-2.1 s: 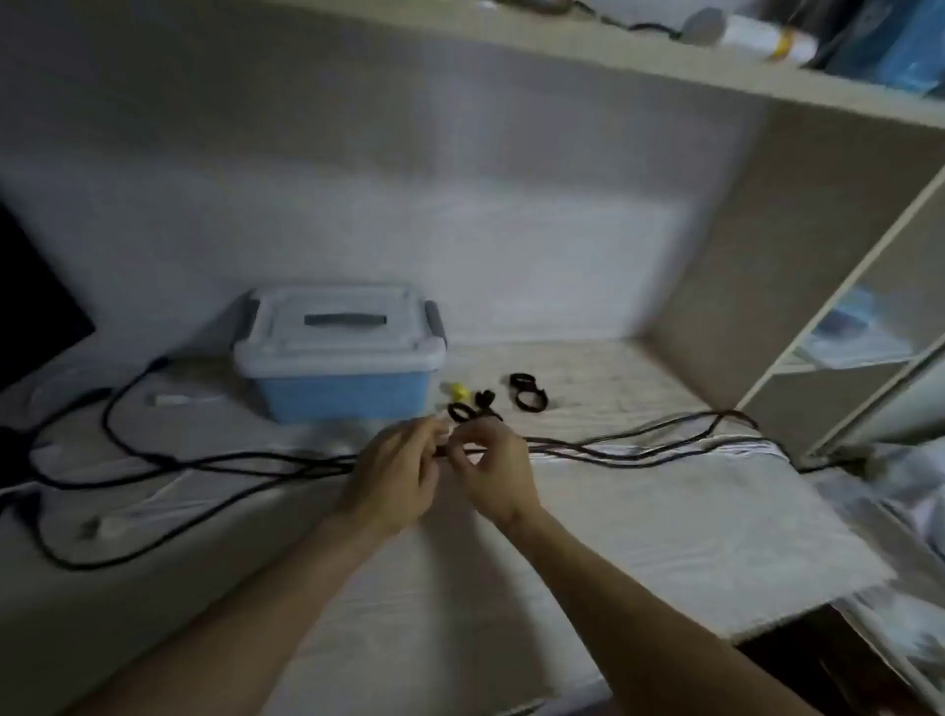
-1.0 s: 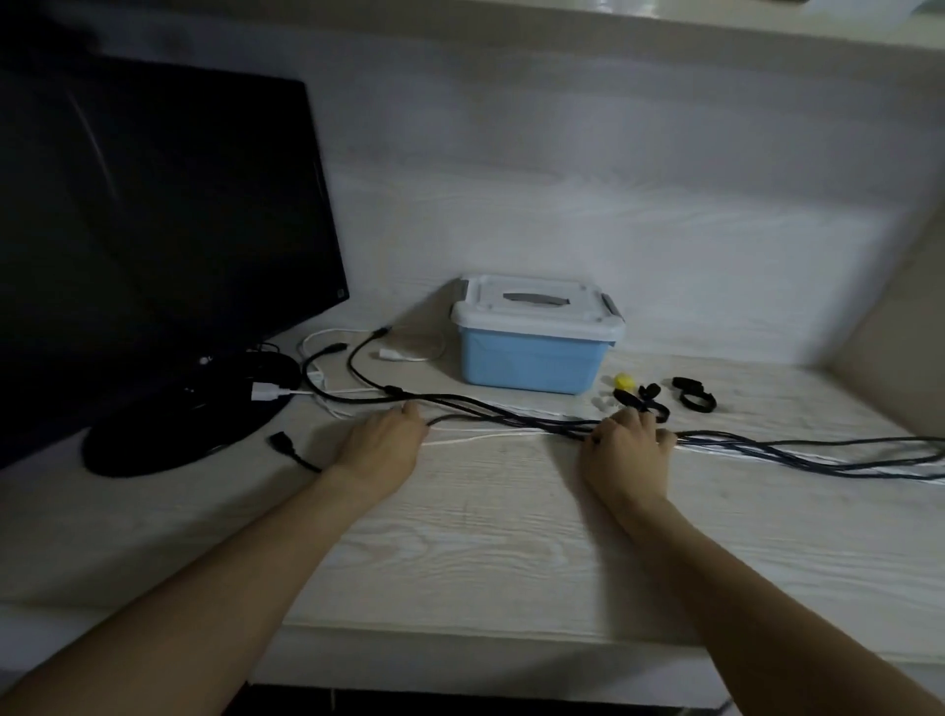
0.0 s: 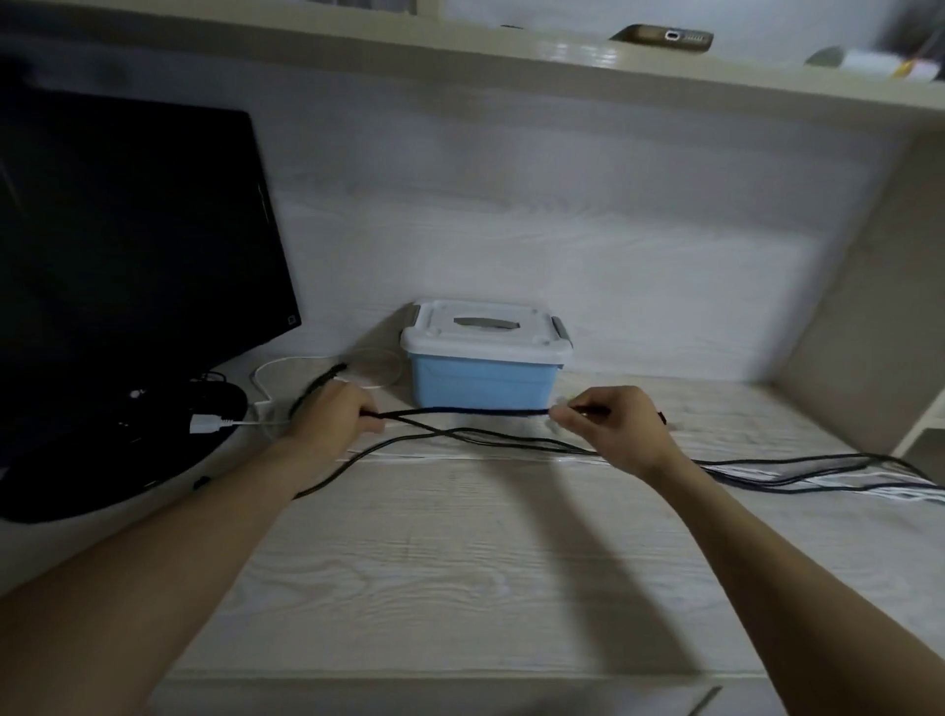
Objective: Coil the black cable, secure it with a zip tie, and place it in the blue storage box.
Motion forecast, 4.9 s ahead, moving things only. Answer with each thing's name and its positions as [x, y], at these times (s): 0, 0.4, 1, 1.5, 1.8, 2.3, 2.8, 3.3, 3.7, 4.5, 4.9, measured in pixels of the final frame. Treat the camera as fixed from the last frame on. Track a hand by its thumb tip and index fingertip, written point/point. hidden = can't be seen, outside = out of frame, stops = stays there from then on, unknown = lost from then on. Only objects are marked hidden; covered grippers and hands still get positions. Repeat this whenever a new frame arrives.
black USB cable: [517, 446] [517, 446] [517, 446] [517, 446] [517, 446] [517, 446] [663, 402] [712, 405] [714, 407] [582, 423] [527, 489]
thick black cable: [509, 412] [517, 334] [545, 348] [616, 356] [634, 342] [578, 408] [523, 424] [537, 450] stops
left hand: [383, 426]/[374, 423] [370, 433]/[362, 399] [359, 317]/[345, 336] [425, 360]/[413, 380] [412, 329]/[405, 364] [376, 306]/[378, 300] [361, 365]/[359, 361] [484, 472]/[479, 416] [490, 436]/[487, 444] [421, 382]/[409, 426] [449, 377]/[461, 378]
right hand: [552, 409]/[564, 424] [599, 352]/[593, 382] [677, 381]/[686, 402] [796, 326]/[804, 326] [847, 357]/[857, 372] [653, 501]/[650, 463] [676, 410]/[688, 414] [738, 396]/[756, 418] [744, 408]/[744, 426] [649, 429]/[674, 460] [563, 502]/[558, 494]

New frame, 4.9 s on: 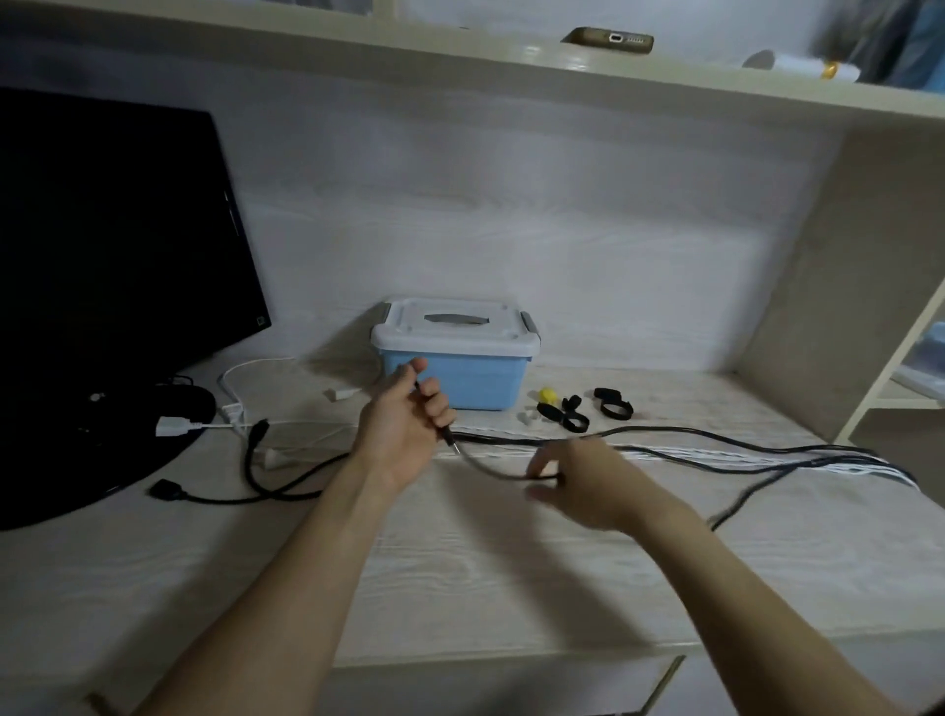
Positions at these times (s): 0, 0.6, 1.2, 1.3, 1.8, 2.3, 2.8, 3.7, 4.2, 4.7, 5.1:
black USB cable: [495, 472] [462, 390] [458, 379] [454, 379] [424, 384] [407, 405] [445, 422] [452, 422] [450, 429] [427, 395] [434, 405]
left hand: [418, 369]/[430, 369] [479, 365]/[460, 421] [414, 357]/[425, 373] [407, 358]/[424, 369] [390, 354]/[398, 363] [358, 371]/[375, 373] [447, 391]/[451, 444] [433, 380]/[441, 394] [447, 398]/[449, 414] [396, 362]/[419, 368] [418, 370]/[450, 378]
right hand: [531, 485]/[527, 478] [470, 380]/[486, 381] [508, 378]/[515, 404] [502, 388]/[503, 399] [482, 405]/[513, 430] [477, 440]/[468, 441] [447, 421]/[487, 415] [467, 392]/[455, 409] [520, 368]/[508, 388] [516, 388]/[519, 395] [521, 384]/[554, 422]

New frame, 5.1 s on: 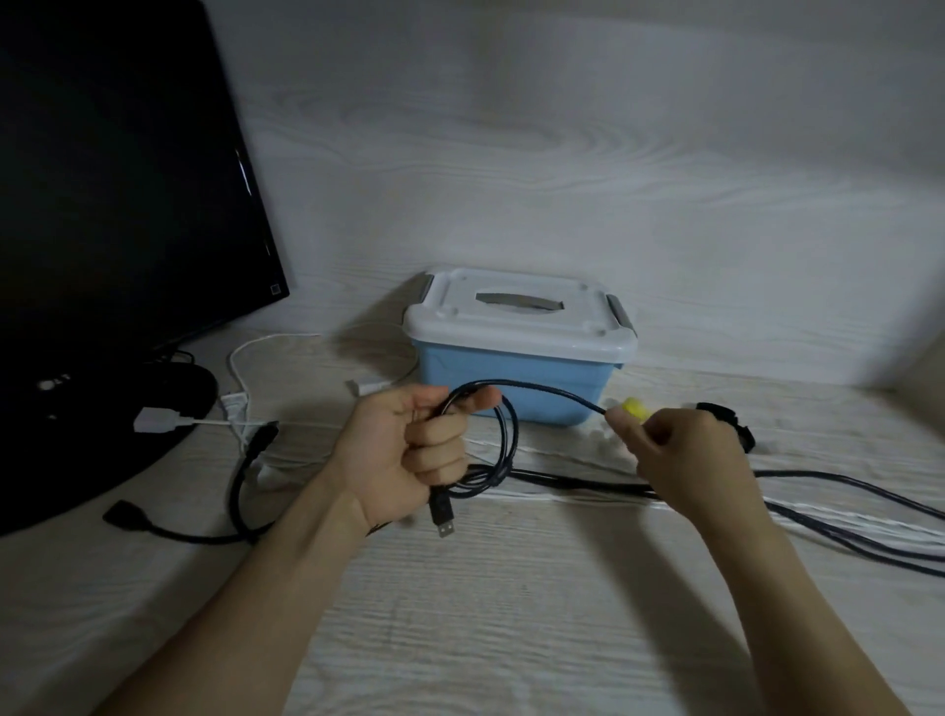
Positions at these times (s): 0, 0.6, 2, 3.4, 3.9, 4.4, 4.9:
black USB cable: [481, 431] [402, 377] [538, 462] [517, 455] [475, 435] [437, 393] [415, 393]
left hand: [461, 383]/[507, 399] [352, 346]/[371, 362] [514, 391]/[517, 445] [518, 427]/[517, 468] [466, 381]/[428, 421] [386, 335]/[364, 388] [372, 339]/[381, 359]
right hand: [608, 406]/[652, 464] [549, 460]/[562, 487] [584, 384]/[552, 435] [504, 474]/[506, 485] [593, 428]/[623, 444] [573, 420]/[563, 422] [502, 481]/[498, 490]

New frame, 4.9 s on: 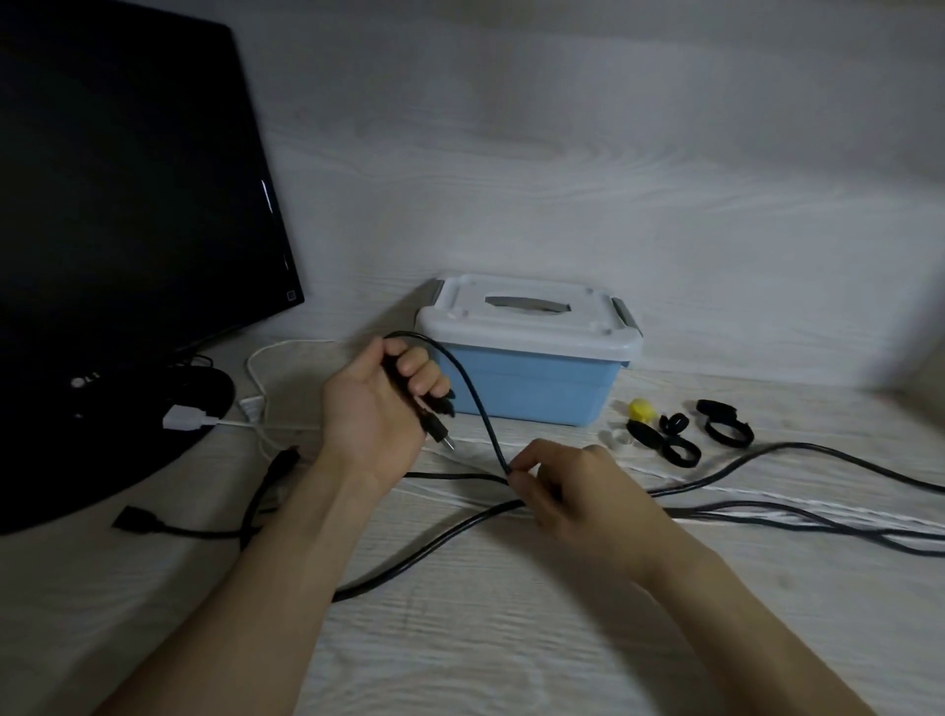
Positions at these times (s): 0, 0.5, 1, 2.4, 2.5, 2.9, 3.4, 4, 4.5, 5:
black USB cable: [428, 387] [462, 405] [491, 419] [553, 465] [553, 473] [526, 448] [409, 360] [464, 394] [461, 399] [477, 414]
left hand: [387, 335]/[396, 354] [417, 335]/[433, 352] [528, 435]/[524, 451] [544, 433]/[573, 448] [534, 439]/[569, 457] [496, 381]/[477, 425] [351, 331]/[359, 367] [418, 328]/[456, 372] [412, 335]/[441, 367] [455, 347]/[468, 384]
right hand: [513, 473]/[509, 482] [508, 493]/[501, 502] [505, 470]/[509, 462] [575, 387]/[606, 429] [563, 394]/[598, 434] [567, 390]/[563, 438] [611, 383]/[626, 405] [513, 524]/[540, 545] [528, 517]/[567, 529] [499, 547]/[523, 565]

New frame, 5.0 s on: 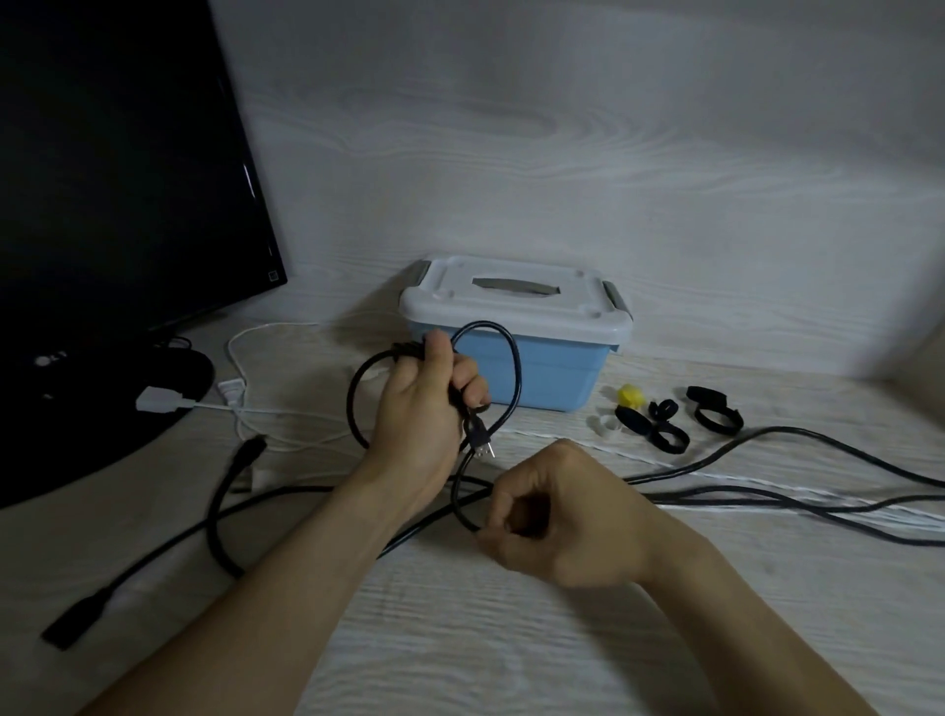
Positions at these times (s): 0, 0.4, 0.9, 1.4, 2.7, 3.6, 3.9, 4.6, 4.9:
black USB cable: [458, 396] [497, 425] [530, 489] [521, 448] [510, 458] [447, 388] [421, 356] [425, 343] [365, 332]
left hand: [437, 327]/[449, 365] [536, 399]/[542, 453] [554, 453]/[531, 477] [518, 406]/[515, 433] [514, 397]/[511, 432] [415, 320]/[404, 364] [371, 297]/[372, 345] [364, 297]/[373, 328] [335, 289]/[336, 290]
right hand: [478, 532]/[502, 550] [477, 479]/[489, 475] [519, 469]/[502, 402] [537, 419]/[530, 434] [533, 405]/[534, 438] [647, 381]/[675, 418] [664, 389]/[687, 419] [534, 412]/[527, 405] [504, 474]/[495, 478]

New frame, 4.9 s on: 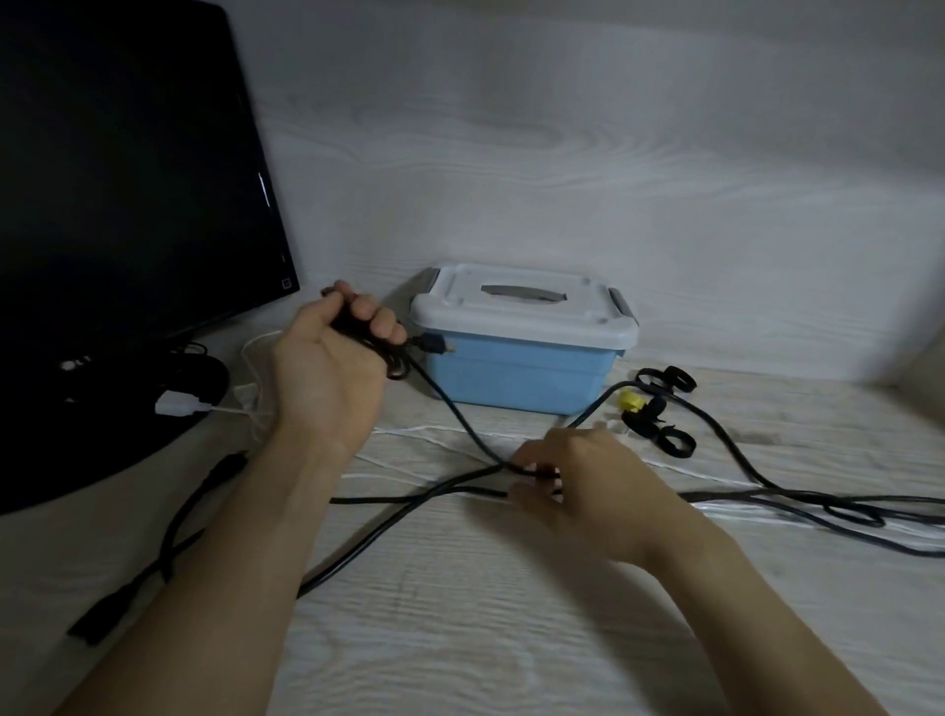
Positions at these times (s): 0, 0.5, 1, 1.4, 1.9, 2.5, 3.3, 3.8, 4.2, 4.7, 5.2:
black USB cable: [380, 337] [507, 413] [529, 457] [575, 429] [563, 379] [474, 296] [560, 343] [444, 264] [574, 336] [574, 428] [513, 439]
left hand: [351, 296]/[353, 296] [530, 393]/[530, 447] [553, 390]/[512, 450] [572, 342]/[533, 414] [555, 301]/[526, 354] [435, 218]/[440, 268] [562, 242]/[534, 307] [398, 156]/[400, 246] [552, 154]/[473, 271] [562, 252]/[467, 363] [434, 330]/[430, 399]
right hand: [514, 475]/[505, 479] [525, 440]/[517, 441] [534, 428]/[523, 422] [561, 401]/[596, 407] [787, 428]/[832, 462] outside outside/[885, 200] outside outside [664, 483]/[636, 427] [650, 398]/[640, 431]

